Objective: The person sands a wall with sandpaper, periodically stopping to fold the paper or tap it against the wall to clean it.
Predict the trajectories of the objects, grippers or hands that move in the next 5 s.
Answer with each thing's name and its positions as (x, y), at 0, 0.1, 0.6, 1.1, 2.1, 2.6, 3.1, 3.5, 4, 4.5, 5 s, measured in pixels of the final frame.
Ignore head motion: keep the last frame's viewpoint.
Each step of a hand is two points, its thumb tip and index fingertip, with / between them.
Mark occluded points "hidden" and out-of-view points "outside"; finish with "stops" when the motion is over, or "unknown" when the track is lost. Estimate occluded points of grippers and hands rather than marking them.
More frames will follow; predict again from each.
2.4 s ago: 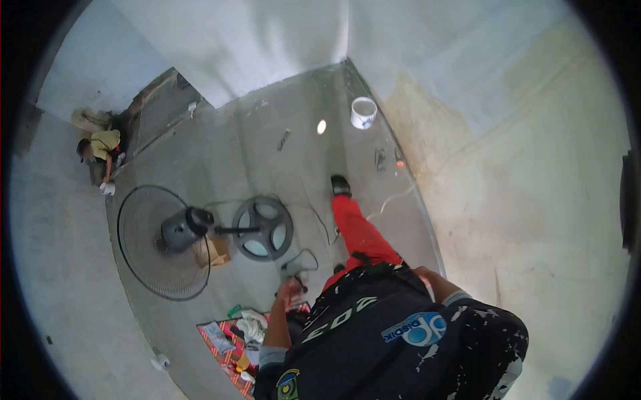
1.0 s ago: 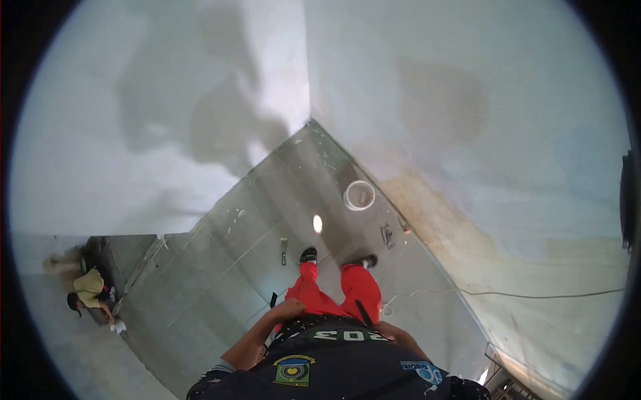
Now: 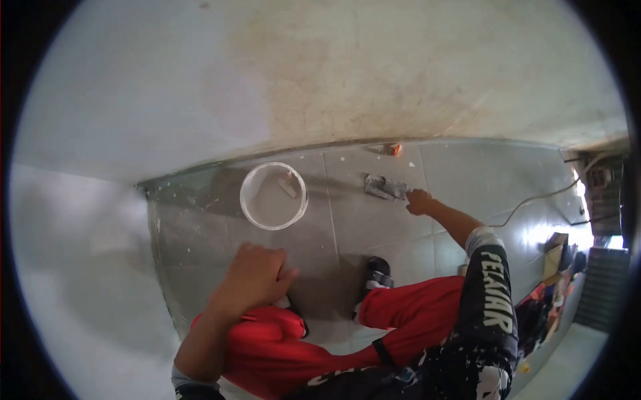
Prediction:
worn gray sandpaper: (386, 187) (384, 187) (377, 160) (504, 38) (419, 28) (539, 56) (482, 19) outside (395, 8) outside outside
left hand: (293, 273)/(277, 268) (307, 287)/(286, 285) (310, 286)/(290, 277) (315, 263)/(297, 250) (307, 265)/(298, 245) (316, 279)/(307, 260) (318, 253)/(305, 241) (333, 268)/(322, 254) (327, 256)/(317, 246) (334, 263)/(326, 263) (327, 272)/(319, 271)
right hand: (405, 209)/(409, 200) (398, 198)/(400, 184) (381, 172)/(381, 157) (470, 33)/(501, 33) (387, 43)/(441, 20) (508, 25)/(526, 41) (435, 15)/(490, 21) outside (333, 26)/outside (365, 15)/outside (390, 18)/outside

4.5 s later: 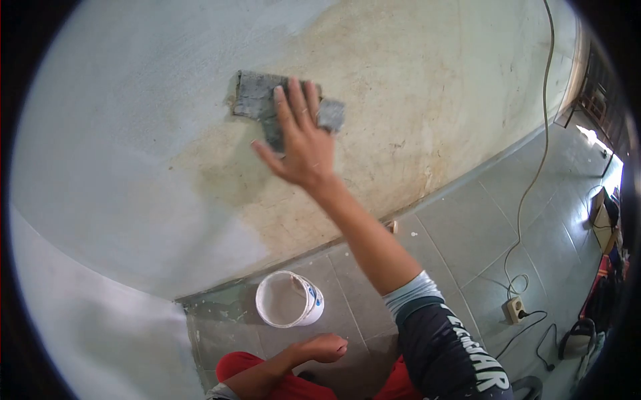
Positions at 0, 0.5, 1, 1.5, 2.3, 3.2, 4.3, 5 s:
worn gray sandpaper: (280, 104) (273, 110) (290, 105) (361, 48) (353, 36) (326, 53) (239, 123) (275, 88)
left hand: (346, 346)/(339, 348) (342, 356)/(336, 357) (334, 354)/(327, 351) (337, 349)/(330, 344) (330, 347)/(323, 340) (336, 347)/(328, 336) (326, 349)/(320, 338) (327, 352)/(320, 342)
right hand: (254, 142)/(282, 87) (259, 139)/(268, 102) (272, 128)/(279, 89) (310, 63)/(361, 28) (292, 49)/(347, 24) (285, 80)/(327, 45) (215, 157)/(233, 109) (255, 117)/(284, 71)

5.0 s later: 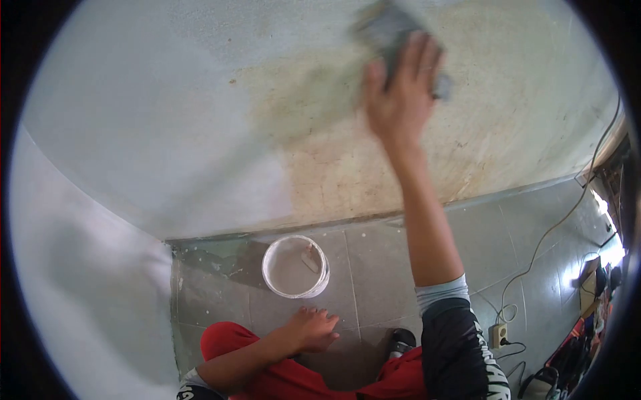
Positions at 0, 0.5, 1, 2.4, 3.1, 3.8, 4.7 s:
worn gray sandpaper: (401, 42) (420, 30) (412, 37) (261, 90) (265, 87) (299, 158) (300, 161)
left hand: (337, 334)/(329, 322) (335, 332)/(326, 320) (331, 332)/(324, 319) (338, 334)/(338, 320) (337, 329)/(335, 313) (348, 335)/(346, 321) (350, 335)/(347, 321)
right hand: (368, 60)/(414, 31) (371, 41)/(422, 14) (363, 46)/(420, 27) (248, 134)/(254, 83) (253, 133)/(251, 79) (281, 181)/(293, 145) (285, 177)/(294, 145)

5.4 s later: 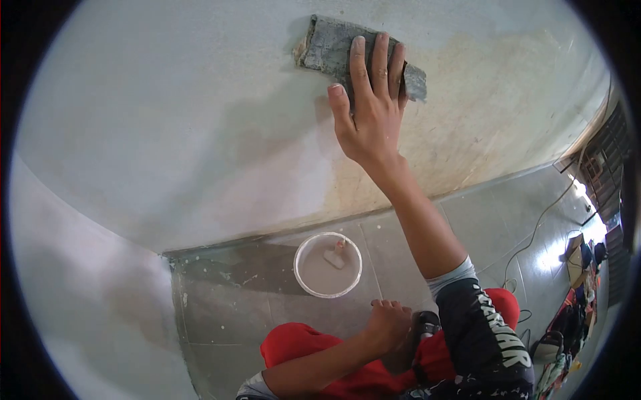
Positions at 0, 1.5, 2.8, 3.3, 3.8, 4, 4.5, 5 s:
worn gray sandpaper: (356, 60) (336, 64) (409, 55) (387, 97) (378, 123) (421, 46) (420, 54) (386, 98)
right hand: (328, 93)/(355, 51) (307, 105)/(338, 55) (377, 74)/(419, 45) (355, 125)/(396, 90) (354, 137)/(388, 98) (383, 66)/(425, 35) (381, 72)/(430, 43) (346, 125)/(394, 85)

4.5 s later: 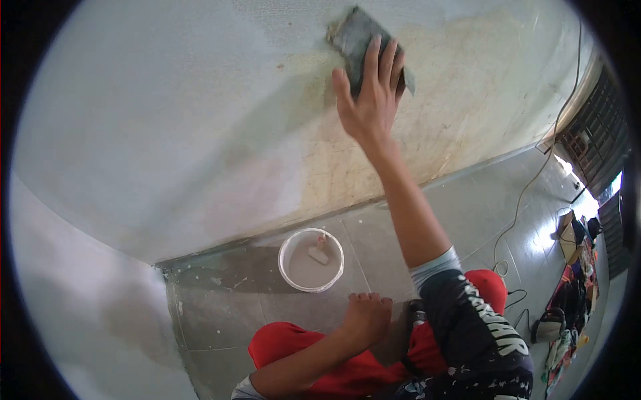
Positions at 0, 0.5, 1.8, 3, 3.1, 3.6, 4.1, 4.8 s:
worn gray sandpaper: (368, 50) (341, 95) (303, 115) (418, 93) (440, 90) (401, 119) (406, 119) (456, 68)
left hand: (391, 318)/(381, 305) (391, 315)/(381, 302) (386, 310)/(377, 295) (366, 325)/(354, 310) (363, 321)/(351, 306) (369, 296)/(356, 285) (368, 290)/(355, 276) (361, 291)/(351, 275)
right hand: (332, 72)/(376, 38) (308, 123)/(349, 81) (282, 140)/(300, 98) (426, 78)/(431, 97) (451, 76)/(452, 95) (380, 126)/(408, 113) (386, 126)/(412, 109) (438, 68)/(463, 64)

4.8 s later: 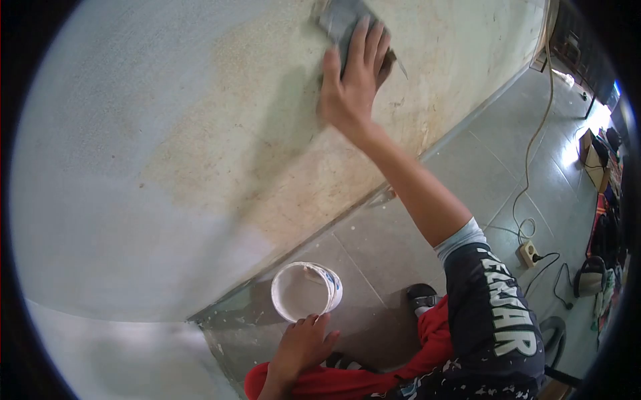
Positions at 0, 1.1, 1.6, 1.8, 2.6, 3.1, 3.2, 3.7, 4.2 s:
worn gray sandpaper: (353, 33) (309, 133) (271, 129) (271, 33) (377, 118) (385, 199) (385, 208) (374, 228) (367, 234)
right hand: (321, 52)/(364, 19) (282, 161)/(308, 111) (251, 166)/(265, 107) (236, 67)/(286, 9) (372, 133)/(384, 107) (396, 186)/(388, 184) (393, 195)/(385, 195) (380, 202)/(368, 213) (369, 237)/(363, 231)

